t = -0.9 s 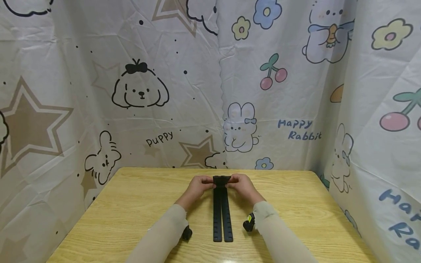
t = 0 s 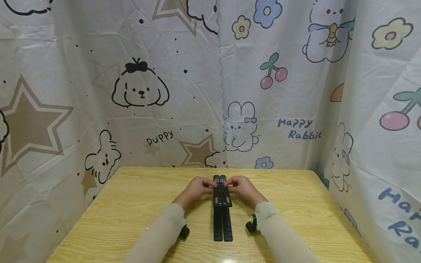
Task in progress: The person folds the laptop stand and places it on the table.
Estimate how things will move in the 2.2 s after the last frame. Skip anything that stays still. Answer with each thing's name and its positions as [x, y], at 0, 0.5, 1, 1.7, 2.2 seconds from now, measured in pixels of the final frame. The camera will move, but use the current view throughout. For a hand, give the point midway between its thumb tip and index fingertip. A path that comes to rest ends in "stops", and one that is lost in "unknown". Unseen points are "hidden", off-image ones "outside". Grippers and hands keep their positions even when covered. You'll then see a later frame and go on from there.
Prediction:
left hand: [216, 187] [216, 190] [215, 193] stops

